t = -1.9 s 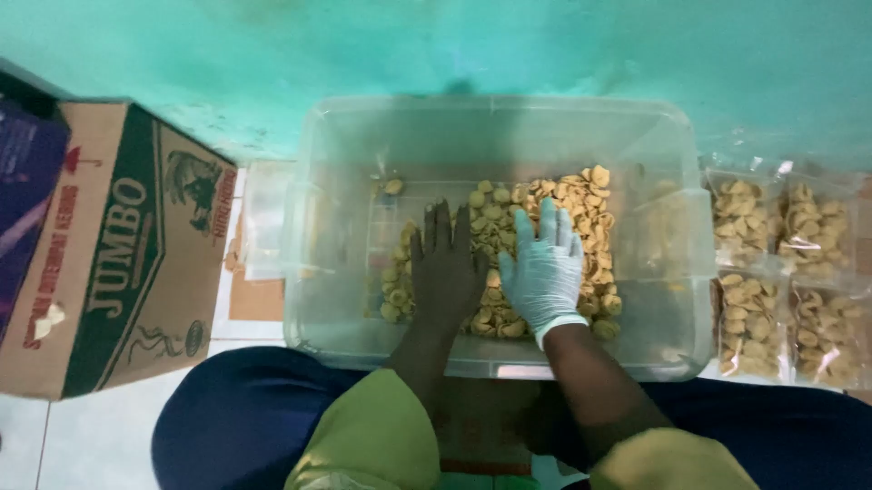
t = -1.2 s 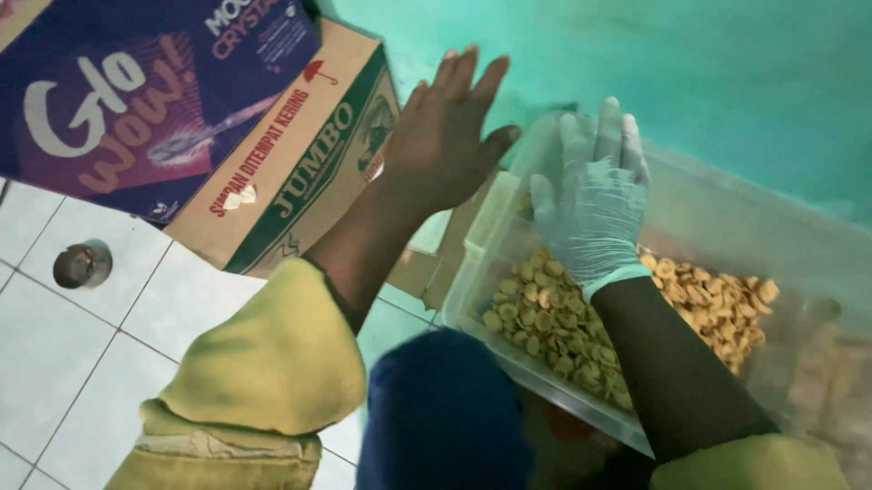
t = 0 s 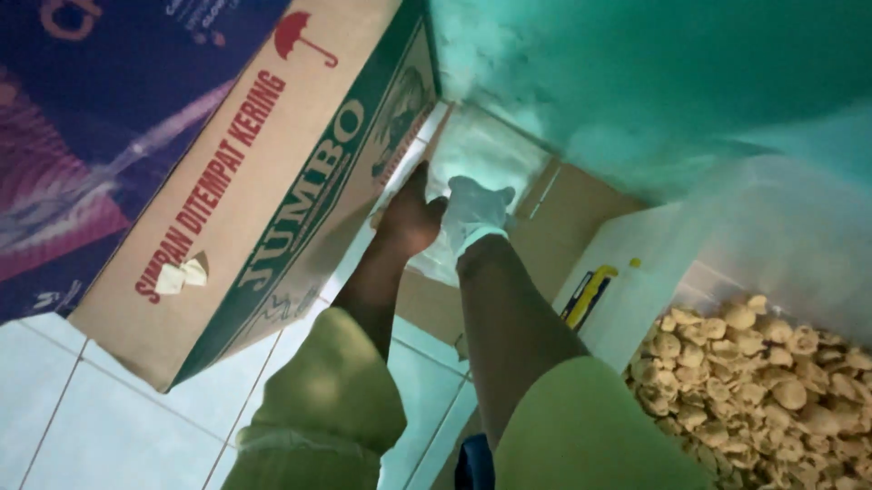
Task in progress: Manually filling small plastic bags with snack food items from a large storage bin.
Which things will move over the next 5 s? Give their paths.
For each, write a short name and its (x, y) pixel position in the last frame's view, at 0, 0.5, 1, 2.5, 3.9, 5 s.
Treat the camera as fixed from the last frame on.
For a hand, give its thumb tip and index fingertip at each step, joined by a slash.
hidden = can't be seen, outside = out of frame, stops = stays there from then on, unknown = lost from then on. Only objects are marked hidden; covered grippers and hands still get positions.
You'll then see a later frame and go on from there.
small clear plastic bag: (480, 163) (479, 170) (513, 217) outside hidden hidden
left hand: (443, 193)/(425, 163) (446, 193)/(425, 166) (458, 188)/(438, 166) (616, 300)/(621, 240) (649, 287)/(635, 224) (655, 280)/(637, 207)
right hand: (461, 181)/(502, 195) (476, 189)/(514, 197) (496, 186)/(517, 192) (633, 307)/(658, 265) (673, 302)/(655, 288) (673, 303)/(649, 287)

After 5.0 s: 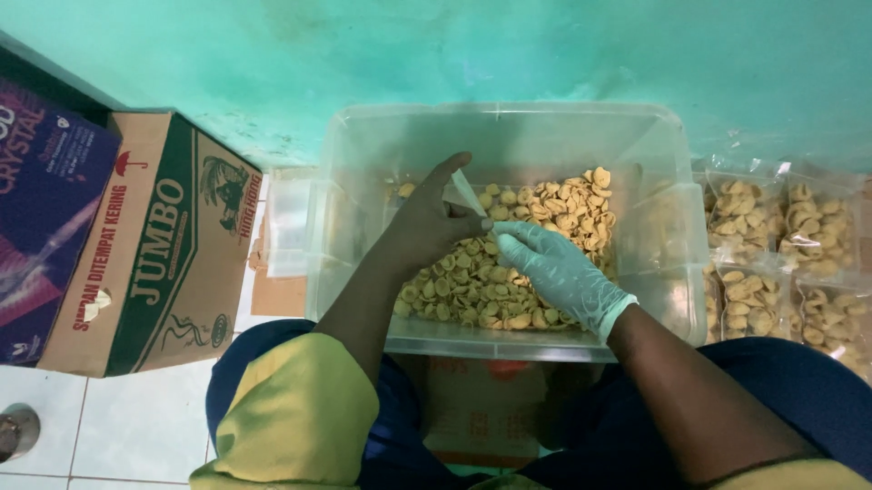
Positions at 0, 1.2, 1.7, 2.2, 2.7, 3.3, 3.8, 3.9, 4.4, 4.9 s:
small clear plastic bag: (467, 199) (475, 207) (494, 212) (494, 228) (500, 239) (490, 246) (482, 233) (474, 226) (464, 209) (462, 210)
left hand: (485, 221)/(463, 159) (476, 228)/(473, 162) (492, 238)/(497, 161) (483, 246)/(496, 189) (462, 226)/(459, 209) (441, 201)/(452, 201) (517, 299)/(544, 175) (500, 282)/(542, 172) (492, 258)/(527, 162) (472, 238)/(524, 161)
right hand: (505, 236)/(495, 229) (496, 246)/(495, 238) (513, 245)/(506, 224) (503, 258)/(500, 243) (531, 251)/(529, 237) (538, 259)/(549, 243) (533, 251)/(540, 238) (533, 251)/(531, 226) (549, 224)/(526, 210) (549, 223)/(548, 230)

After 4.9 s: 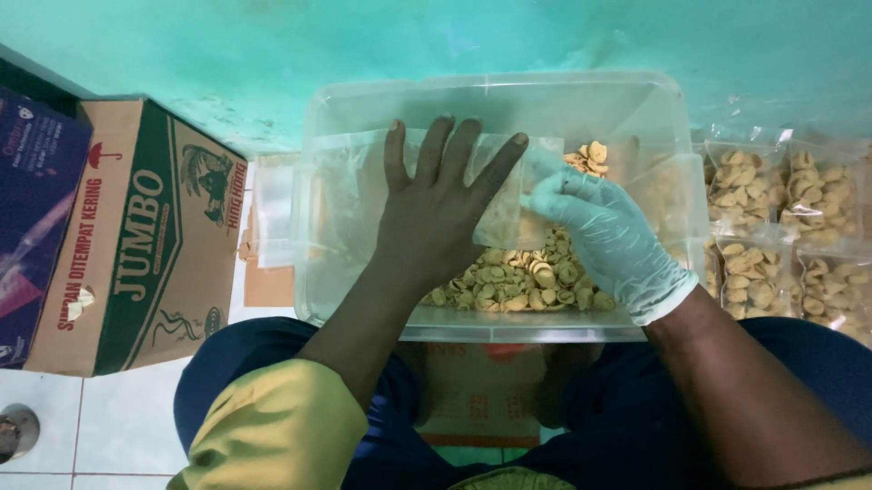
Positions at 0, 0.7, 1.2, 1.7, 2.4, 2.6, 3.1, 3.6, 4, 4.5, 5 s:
small clear plastic bag: (450, 193) (451, 195) (467, 191) (470, 190) (490, 214) (503, 225) (518, 246) (527, 239) (530, 254) (508, 229) (499, 216)
left hand: (462, 222)/(513, 138) (454, 218)/(517, 144) (468, 235)/(514, 143) (478, 239)/(507, 134) (506, 265)/(540, 162) (524, 269)/(561, 175) (494, 289)/(545, 180) (452, 213)/(462, 132) (507, 324)/(527, 179) (512, 300)/(545, 182) (515, 272)/(550, 159)
right hand: (541, 204)/(541, 211) (546, 218)/(528, 221) (595, 269)/(571, 264) (587, 379)/(570, 366) (587, 252)/(551, 228) (559, 297)/(518, 219) (594, 252)/(546, 245) (671, 241)/(599, 225) (618, 235)/(564, 237) (577, 232)/(545, 229) (561, 213)/(538, 187)

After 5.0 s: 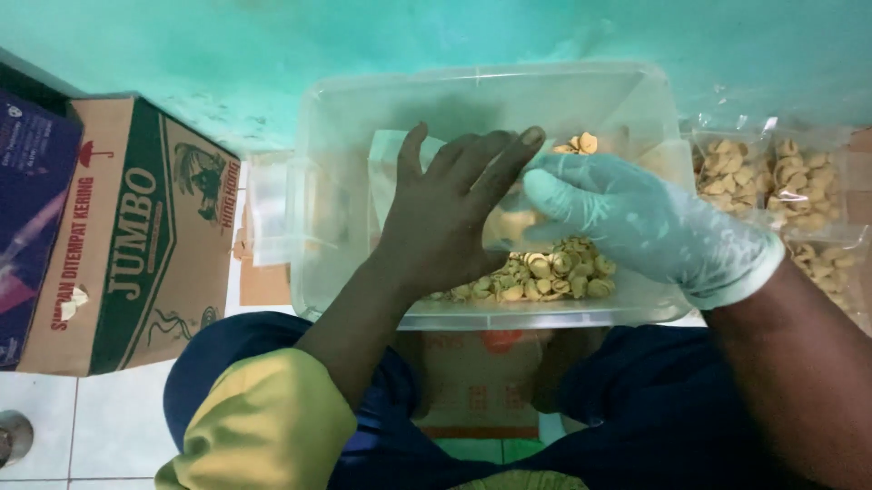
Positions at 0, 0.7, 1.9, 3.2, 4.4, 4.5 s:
small clear plastic bag: (484, 197) (454, 191) (454, 188) (480, 195) stops
handful of yellow snack chips: hidden hidden (527, 273) (575, 157) (589, 140) (585, 141)
left hand: (502, 254)/(533, 137) (435, 232)/(469, 112) (458, 235)/(470, 112) (472, 251)/(485, 122) (478, 257)/(487, 132) (475, 256)/(486, 130)
right hand: (544, 190)/(523, 168) (580, 240)/(564, 228) (525, 279)/(524, 271) (559, 196)/(545, 155) (607, 136)/(587, 110) (607, 132)/(589, 112)

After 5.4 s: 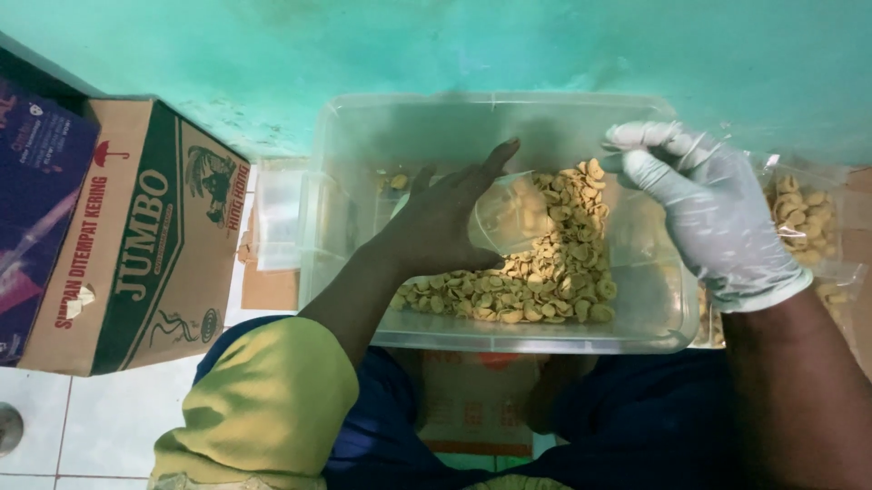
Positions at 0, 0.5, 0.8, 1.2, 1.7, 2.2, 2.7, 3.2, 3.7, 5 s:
handful of yellow snack chips: hidden hidden hidden hidden hidden (579, 260) (603, 215) (628, 174) hidden hidden
left hand: (498, 271)/(510, 144) (497, 258)/(508, 137) (494, 257)/(504, 133) (492, 255)/(501, 139) (492, 256)/(501, 137) (495, 253)/(504, 135) (489, 261)/(514, 137) (492, 264)/(513, 144) (497, 262)/(518, 141) (502, 254)/(509, 135)
right hand: (630, 166)/(614, 135) (586, 239)/(586, 219) (599, 258)/(580, 248) (601, 268)/(570, 248) (592, 267)/(572, 257) (579, 263)/(578, 262) (606, 206)/(590, 204) (605, 201)/(614, 153) (619, 194)/(618, 140) (562, 301)/(563, 284)

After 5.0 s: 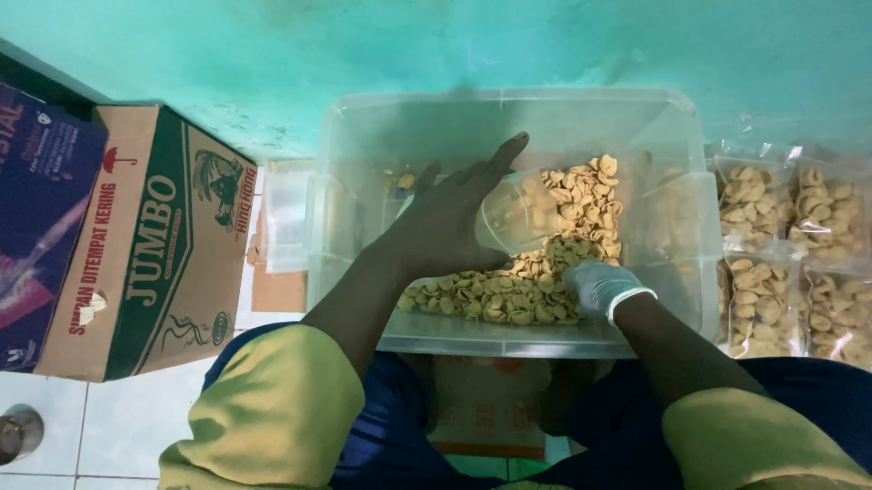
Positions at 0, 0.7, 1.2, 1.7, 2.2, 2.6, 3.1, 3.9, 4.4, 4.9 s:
handful of yellow snack chips: hidden hidden (572, 280) (608, 215) (610, 189) (592, 207) (636, 189) (634, 185) (568, 207) hidden
right hand: (571, 305)/(572, 287) (574, 291)/(577, 285) (567, 286)/(575, 285) (585, 227)/(582, 204) (595, 208)/(578, 165) (575, 231)/(562, 200) (617, 221)/(595, 190) (612, 221)/(600, 180) (596, 248)/(562, 187) (617, 219)/(581, 179)

